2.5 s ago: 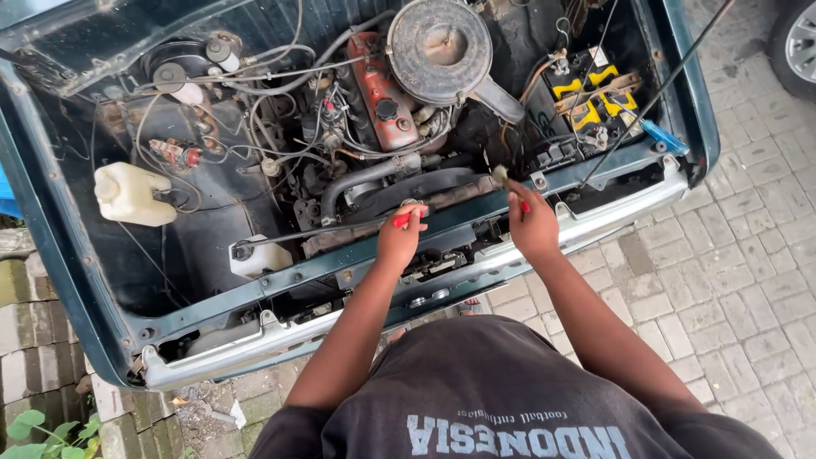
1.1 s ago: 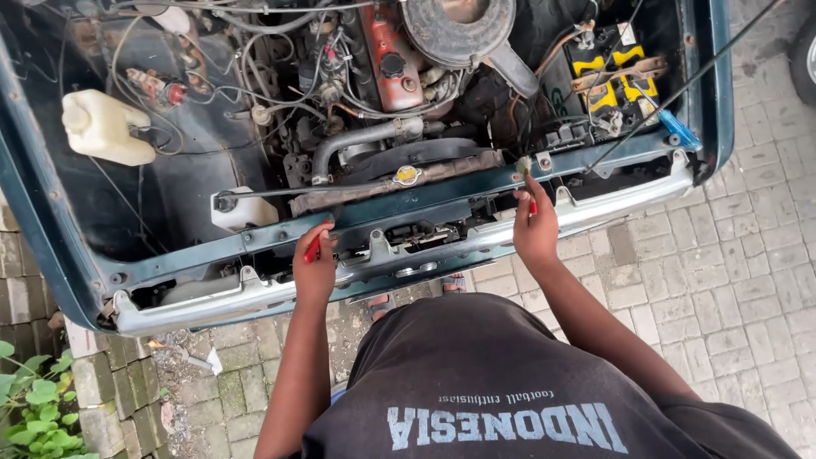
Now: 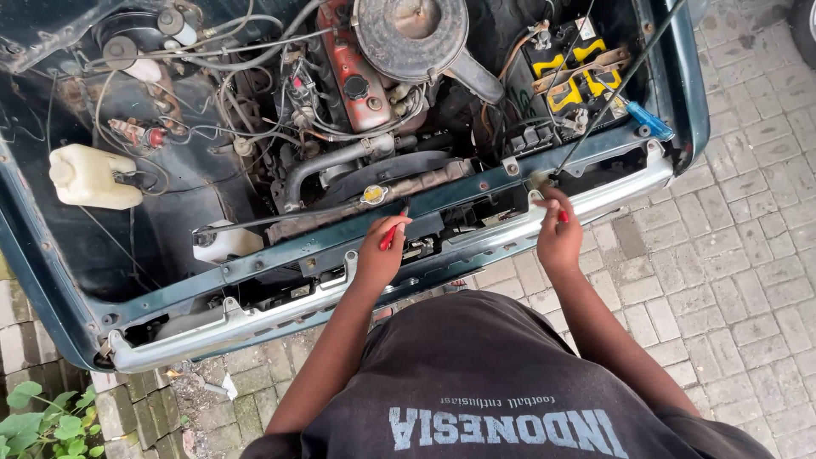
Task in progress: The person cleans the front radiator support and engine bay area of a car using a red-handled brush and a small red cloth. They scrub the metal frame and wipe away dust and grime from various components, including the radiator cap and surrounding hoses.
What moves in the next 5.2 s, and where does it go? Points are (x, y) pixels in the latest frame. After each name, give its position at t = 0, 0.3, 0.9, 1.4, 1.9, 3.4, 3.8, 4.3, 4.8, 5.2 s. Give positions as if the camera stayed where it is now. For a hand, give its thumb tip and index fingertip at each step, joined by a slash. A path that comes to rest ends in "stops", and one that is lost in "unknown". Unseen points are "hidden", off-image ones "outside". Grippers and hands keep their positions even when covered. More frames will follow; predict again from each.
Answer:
red-handled brush with pale bristles: (552, 199) (525, 203) (560, 182) (588, 176) (564, 182) (432, 245) (392, 251) (349, 272) (311, 276) (304, 284)
red-handled brush with black bristles: (394, 228) (436, 217) (504, 180) (537, 181) (499, 182) (373, 241) (331, 255) (286, 277) (244, 282) (232, 288)
left hand: (401, 228)/(410, 221) (440, 215)/(452, 208) (513, 176)/(522, 175) (548, 179)/(557, 180) (505, 177)/(518, 172) (371, 224)/(384, 219) (332, 240)/(344, 233) (286, 264)/(299, 256) (248, 274)/(258, 268) (240, 278)/(246, 268)
right hand: (557, 203)/(545, 190) (532, 200)/(514, 199) (561, 180)/(549, 180) (591, 167)/(568, 174) (573, 170)/(553, 187) (436, 229)/(429, 249) (393, 230)/(386, 253) (350, 259)/(350, 279) (306, 265)/(308, 282) (304, 273)/(301, 282)

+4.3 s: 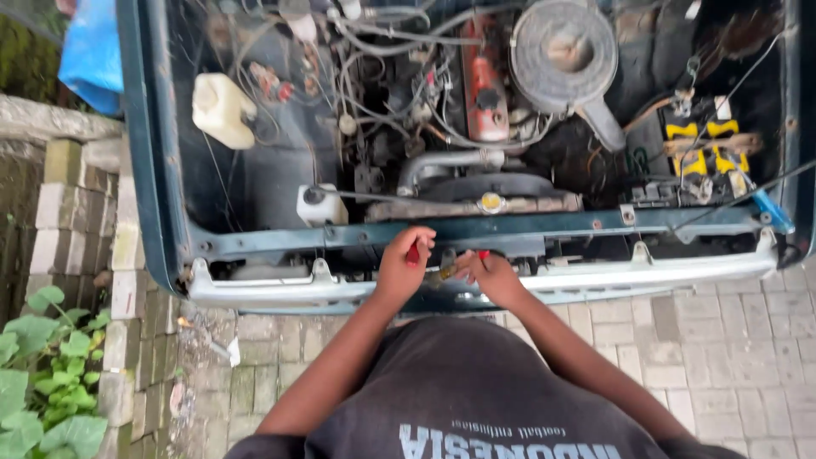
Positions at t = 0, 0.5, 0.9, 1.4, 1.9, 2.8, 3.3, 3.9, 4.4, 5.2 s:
red-handled brush with pale bristles: (462, 264) (431, 257) (416, 263) (433, 270) (454, 263) (506, 265) (538, 258) (614, 227) (627, 228) (574, 268)
red-handled brush with black bristles: (414, 250) (371, 243) (356, 246) (374, 248) (405, 247) (450, 251) (479, 245) (502, 245) (493, 253) (481, 250)
left hand: (419, 237)/(433, 234) (377, 236)/(389, 234) (367, 238)/(376, 231) (390, 241)/(399, 236) (423, 240)/(430, 240) (471, 242)/(476, 240) (498, 240)/(504, 236) (522, 242)/(527, 237) (512, 255)/(514, 252) (498, 242)/(498, 239)
right hand: (468, 251)/(457, 271) (432, 245)/(422, 261) (424, 252)/(410, 260) (444, 260)/(429, 264) (466, 249)/(449, 264) (520, 254)/(496, 261) (565, 250)/(540, 253) (652, 238)/(617, 226) (662, 240)/(624, 227) (612, 263)/(579, 266)

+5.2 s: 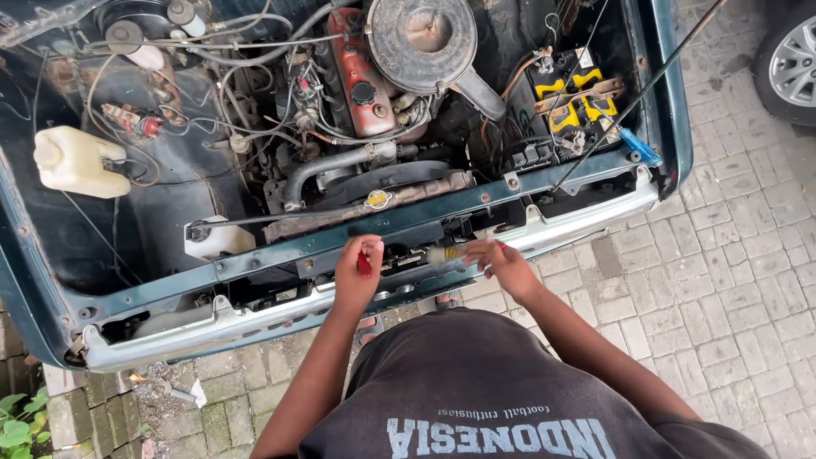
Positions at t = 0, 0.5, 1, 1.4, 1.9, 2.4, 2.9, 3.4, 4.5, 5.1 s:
red-handled brush with pale bristles: (460, 251) (460, 263) (419, 248) (370, 281) (358, 287) (348, 302) (345, 313) (360, 296) (335, 328) (476, 251)
red-handled brush with black bristles: (362, 256) (381, 278) (386, 236) (393, 235) (387, 232) (389, 227) (388, 233) (386, 239) (394, 242) (326, 262)
left hand: (377, 244)/(379, 240) (399, 272)/(394, 259) (404, 258)/(385, 215) (402, 264)/(413, 222) (402, 270)/(412, 228) (403, 267)/(408, 224) (404, 270)/(409, 228) (401, 278)/(405, 232) (426, 286)/(415, 234) (323, 268)/(323, 254)
right hand: (492, 239)/(466, 248) (466, 256)/(459, 259) (419, 260)/(414, 248) (361, 294)/(359, 275) (328, 339)/(328, 325) (341, 325)/(350, 293) (346, 325)/(361, 326) (372, 305)/(360, 297) (338, 329)/(340, 332) (469, 252)/(473, 262)

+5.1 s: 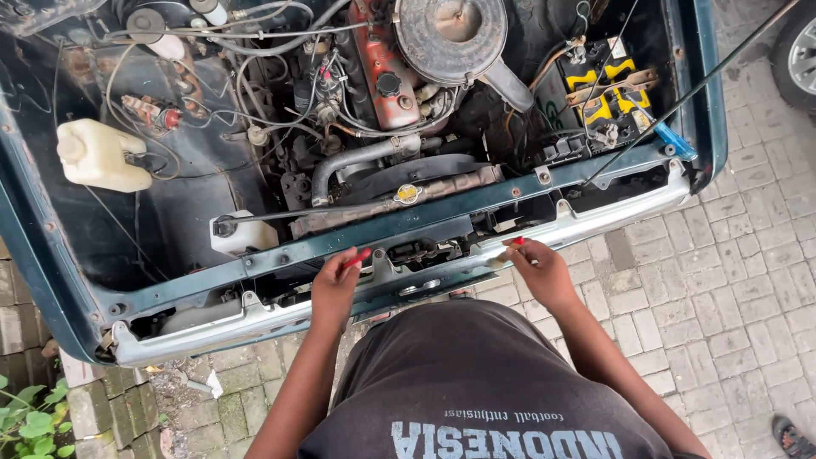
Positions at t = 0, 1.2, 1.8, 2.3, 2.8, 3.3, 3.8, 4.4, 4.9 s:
red-handled brush with pale bristles: (513, 247) (506, 222) (508, 222) (484, 238) (480, 244) (482, 247) (482, 252) (480, 250) (475, 252)
red-handled brush with black bristles: (358, 258) (321, 272) (297, 291) (331, 281) (348, 279) (355, 281) (360, 283) (352, 273) (360, 271)
left hand: (356, 264)/(354, 250) (324, 271)/(331, 262) (302, 289)/(306, 282) (340, 283)/(342, 274) (353, 277)/(358, 268) (358, 280)/(364, 274) (365, 283)/(371, 277) (354, 272)/(360, 264) (361, 272)/(367, 261)
right hand: (506, 249)/(509, 259) (513, 227)/(506, 220) (514, 228)/(510, 223) (491, 239)/(484, 238) (488, 248)/(477, 241) stops

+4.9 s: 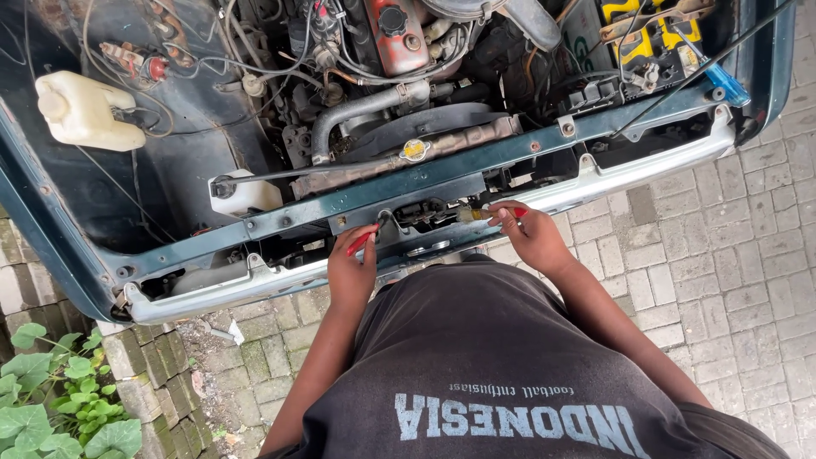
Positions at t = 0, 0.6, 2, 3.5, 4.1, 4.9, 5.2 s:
red-handled brush with pale bristles: (491, 214) (491, 214) (387, 244) (382, 253) (398, 257) (474, 237) (603, 199)
red-handled brush with black bristles: (367, 236) (393, 252) (279, 281) (277, 288) (290, 286) (329, 279) (357, 267)
left hand: (368, 237)/(375, 226) (398, 253)/(405, 246) (279, 281)/(286, 273) (277, 292)/(286, 282) (291, 289)/(300, 279) (330, 280)/(341, 271) (359, 268)/(367, 257)
right hand: (504, 210)/(491, 209) (503, 211)/(491, 210) (392, 249)/(381, 243) (388, 255)/(375, 254) (402, 263)/(401, 254) (469, 234)/(468, 263) (604, 204)/(600, 204)

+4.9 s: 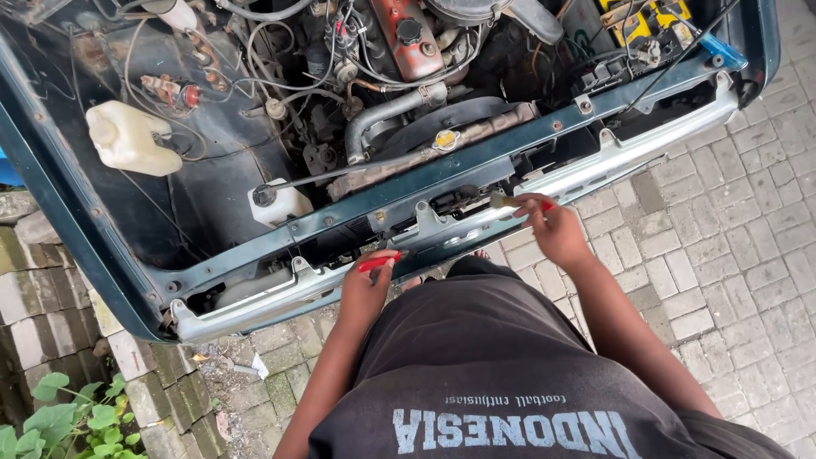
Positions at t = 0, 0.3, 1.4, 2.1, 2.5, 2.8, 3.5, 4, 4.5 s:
red-handled brush with pale bristles: (523, 203) (635, 160) (666, 166) (694, 166) (759, 134) (639, 184) (667, 163) (649, 169) (570, 220)
red-handled brush with black bristles: (386, 260) (413, 245) (556, 186) (540, 181) (515, 204) (518, 210) (511, 220) (511, 222) (481, 244)
left hand: (387, 261)/(397, 252) (415, 245)/(421, 235) (562, 186)/(565, 178) (545, 183)/(545, 177) (519, 205)/(518, 198) (525, 211)/(522, 203) (516, 226)/(513, 219) (518, 223)/(516, 215) (487, 246)/(489, 235)
right hand: (519, 200)/(519, 231) (637, 163)/(632, 165) (676, 170)/(658, 166) (693, 172)/(681, 160) (757, 146)/(750, 125) (639, 192)/(622, 180) (673, 178)/(657, 159) (649, 186)/(643, 162) (574, 239)/(564, 217)

